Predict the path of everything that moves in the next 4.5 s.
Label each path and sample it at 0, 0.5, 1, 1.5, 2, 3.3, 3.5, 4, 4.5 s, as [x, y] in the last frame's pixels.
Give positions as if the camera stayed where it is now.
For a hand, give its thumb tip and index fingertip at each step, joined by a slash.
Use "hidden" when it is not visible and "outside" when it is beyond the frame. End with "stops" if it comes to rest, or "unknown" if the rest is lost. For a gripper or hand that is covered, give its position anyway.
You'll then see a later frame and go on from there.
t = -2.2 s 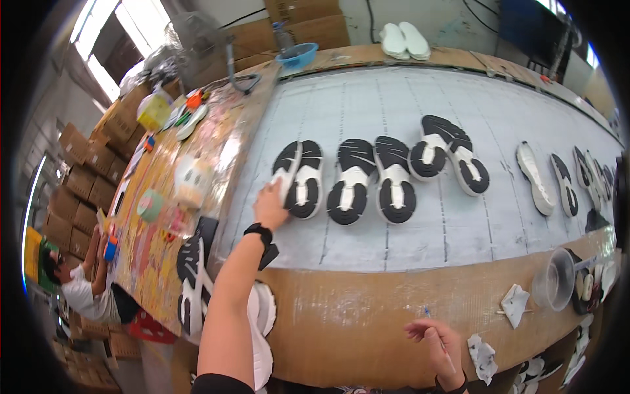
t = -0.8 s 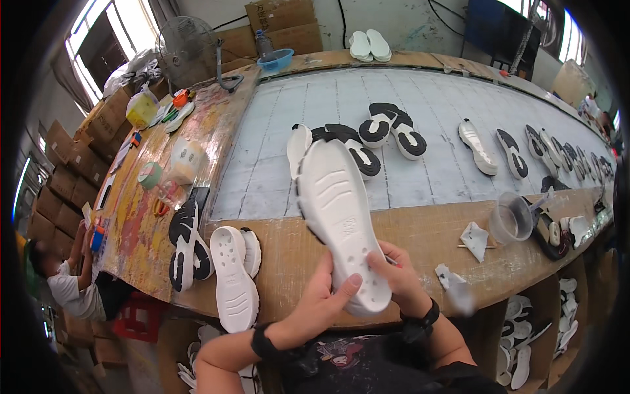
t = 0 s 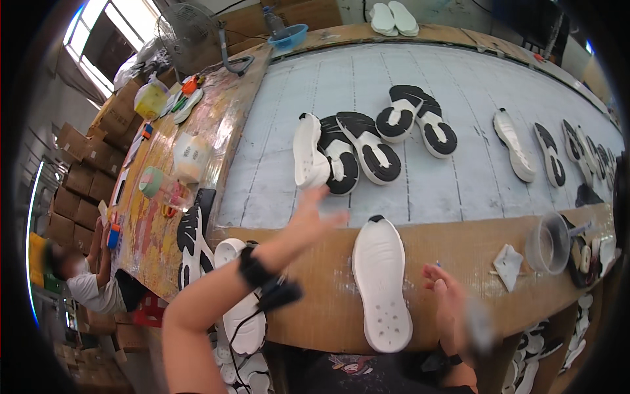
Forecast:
white shoe sole with black tread: [310, 152] [341, 200] [341, 326] [352, 296] [407, 299] [432, 317] stops
white shoe sole with black tread: [339, 158] [339, 158] [339, 158] [339, 158] [339, 158] [367, 317] [378, 313] [365, 282] [403, 301]
left hand: [351, 214]/[325, 187] [355, 244]/[348, 218] [264, 218]/[309, 225] [342, 290]/[364, 278] [364, 326]/[364, 296] [244, 259]/[282, 231] [265, 236]/[326, 238] [356, 287]/[383, 276] [367, 327]/[362, 295]
right hand: [438, 282]/[431, 267] [405, 293]/[407, 260] [400, 345]/[404, 324] [383, 360]/[404, 309] [423, 322]/[424, 299] [420, 353]/[432, 336] [431, 354]/[440, 317] [394, 390]/[428, 334] [423, 350]/[427, 323]

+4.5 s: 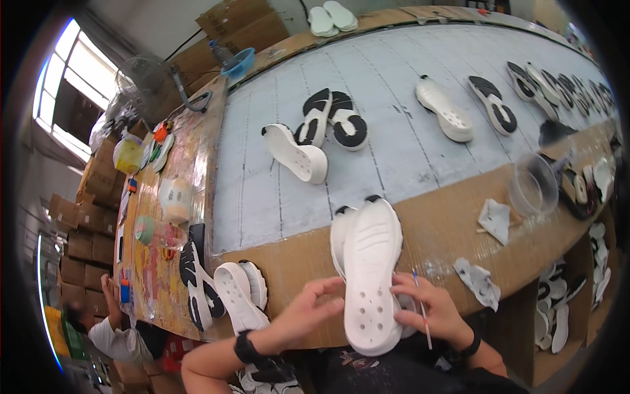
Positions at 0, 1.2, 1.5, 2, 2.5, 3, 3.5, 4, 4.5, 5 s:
white shoe sole with black tread: [372, 276] [369, 299] stops
white shoe sole with black tread: [295, 154] [283, 146] [365, 167] [386, 384] [434, 333] [380, 336] [365, 296] [357, 290] [364, 391] [364, 391]
white shoe sole with black tread: [314, 118] [314, 118] [314, 118] [314, 118] [314, 118] [314, 118] [314, 118] [269, 137] [362, 200] [460, 278]
left hand: [341, 304]/[336, 278] [289, 134]/[298, 137] [385, 230]/[372, 192] [329, 203]/[359, 154] [404, 308]/[382, 224] [336, 266]/[377, 256] [317, 198]/[311, 177] [279, 155]/[275, 154] [396, 319]/[364, 212] [296, 147]/[395, 147]
right hand: [397, 317]/[394, 292] [436, 277]/[427, 266] [448, 260]/[447, 223] [443, 325]/[449, 306] [452, 310]/[444, 260] [415, 366]/[404, 324] [404, 327]/[394, 311] [424, 313]/[410, 299] [447, 282]/[461, 220] [488, 302]/[469, 261]

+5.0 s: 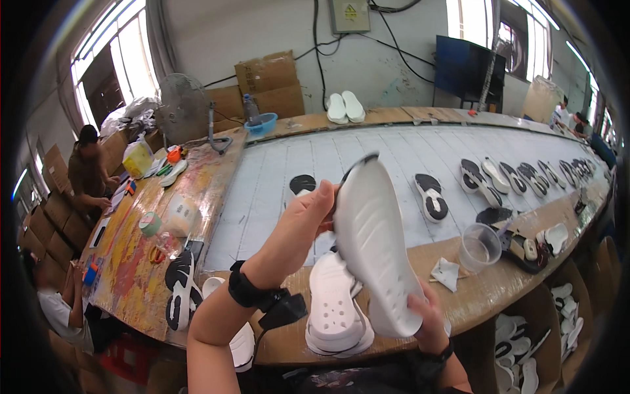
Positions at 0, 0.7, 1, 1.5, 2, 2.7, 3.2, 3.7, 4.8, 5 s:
white shoe sole with black tread: [350, 338] [350, 338] [350, 338] [332, 343] [316, 332] [366, 302] [371, 301] [383, 264] [369, 297] [363, 295]
white shoe sole with black tread: [355, 268] [355, 268] [355, 268] [320, 325] [295, 327] [346, 305] [350, 305] [364, 270] [349, 300] [345, 300]
white shoe sole with black tread: [327, 323] [327, 323] [327, 323] [313, 316] [287, 323] [331, 311] [336, 310] [353, 277] [333, 307] [331, 307]
white shoe sole with black tread: [334, 300] [334, 300] [334, 300] [267, 318] [228, 326] [306, 302] [307, 304] [311, 272] [318, 289] [314, 291]
white shoe sole with black tread: [376, 246] [337, 253] [329, 280] [284, 302] [248, 316] [294, 311] [300, 313] [313, 284] [300, 311] [298, 309]
left hand: [329, 182]/[353, 193] [319, 244]/[333, 242] [329, 272]/[323, 251] [278, 303]/[285, 290] [256, 313]/[269, 305] [295, 313]/[305, 310] [296, 315]/[311, 317] [306, 322]/[313, 300] [314, 332]/[312, 313] [316, 330]/[319, 315]
right hand: [410, 298]/[398, 277] [360, 333]/[365, 275] [371, 307]/[372, 286] [326, 315]/[330, 294] [303, 315]/[308, 291] [371, 296]/[367, 284] [374, 294]/[369, 287] [385, 272]/[374, 258] [373, 307]/[373, 288] [369, 313]/[370, 292]

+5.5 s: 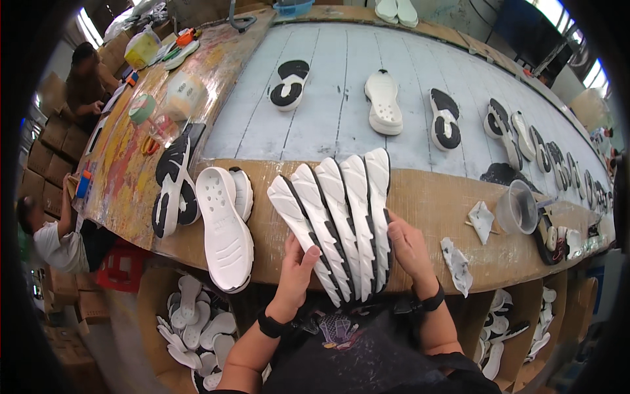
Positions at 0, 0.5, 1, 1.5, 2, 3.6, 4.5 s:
white shoe sole with black tread: [380, 219] [450, 200] [192, 270] hidden hidden hidden hidden
white shoe sole with black tread: [360, 225] [414, 205] hidden hidden hidden hidden hidden
white shoe sole with black tread: [342, 229] [375, 212] hidden hidden hidden hidden hidden
white shoe sole with black tread: [300, 232] [284, 235] hidden hidden hidden hidden hidden
white shoe sole with black tread: [289, 85] [289, 85] [289, 85] [289, 85] [276, 88] [352, 197] [366, 247]
white shoe sole with black tread: [384, 102] [384, 102] [384, 102] [384, 102] [384, 102] [384, 102] [405, 97]
left hand: [314, 248]/[307, 228] [323, 266]/[321, 246] [226, 296]/[231, 276] [119, 262]/[149, 214] [288, 114]/[270, 93] [361, 200]/[378, 198] [386, 139]/[383, 119]
right hand: [388, 225]/[388, 208] [386, 249]/[395, 219] [291, 333]/[250, 321] [346, 234]/[337, 208] [378, 226]/[374, 214] [398, 276]/[418, 211] [437, 217]/[431, 205]

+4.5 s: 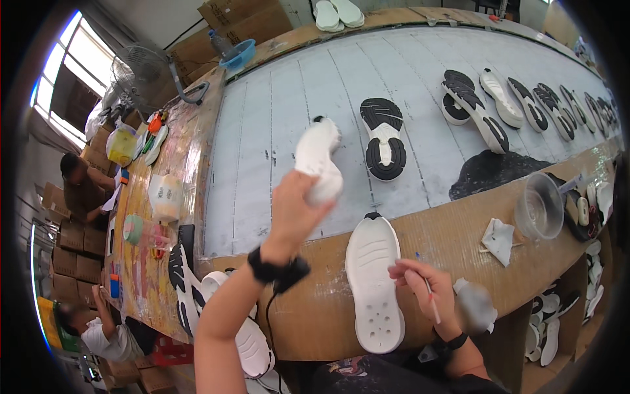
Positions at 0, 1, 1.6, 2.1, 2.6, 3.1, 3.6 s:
white shoe sole with black tread: [375, 283] [393, 299] stops
white shoe sole with black tread: [319, 161] [359, 297] [349, 296] [382, 292] [398, 303] stops
white shoe sole with black tread: [383, 138] [383, 138] [383, 138] [372, 140] [356, 155] [332, 358] [355, 302]
left hand: [331, 202]/[320, 181] [346, 336]/[339, 276] [335, 291]/[346, 276] [378, 191]/[364, 151] [305, 167]/[338, 149] [204, 282]/[235, 229] [353, 337]/[357, 289]
right hand: [407, 274]/[398, 261] [397, 321]/[379, 291] [386, 351]/[378, 321] [396, 317]/[393, 306] [431, 304]/[416, 266] [407, 361]/[405, 349] [403, 365]/[425, 316]

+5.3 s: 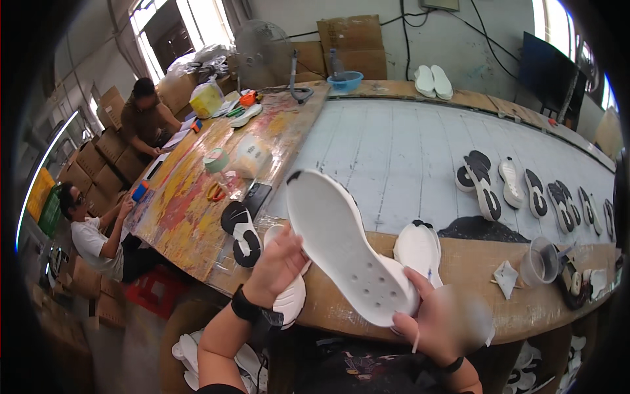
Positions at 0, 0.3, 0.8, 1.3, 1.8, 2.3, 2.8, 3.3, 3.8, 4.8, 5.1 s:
white shoe sole with black tread: [346, 251] [348, 269] [373, 234] [375, 268] [421, 273] [426, 264] [428, 266] [437, 261] stops
white shoe sole with black tread: [241, 233] [241, 233] [241, 233] [241, 233] [241, 233] [235, 234] [241, 236] [296, 267] [289, 300] [359, 289] [421, 258]
left hand: [295, 234]/[308, 216] [277, 182]/[298, 177] [362, 244]/[374, 235] [384, 259]/[392, 273] [417, 262]/[415, 246] [259, 240]/[230, 236] [253, 234]/[229, 229] [288, 315]/[308, 265] [226, 226]/[258, 233] [339, 283]/[358, 281] [348, 320]/[350, 293]
right hand: [391, 321]/[402, 274] [403, 320]/[409, 284] [407, 313]/[435, 260] [416, 320]/[416, 297] [460, 294]/[459, 279] [443, 298]/[447, 302] [443, 290]/[444, 286] [377, 326]/[376, 287] [359, 335]/[346, 313] [370, 353]/[372, 301] [441, 323]/[446, 284]

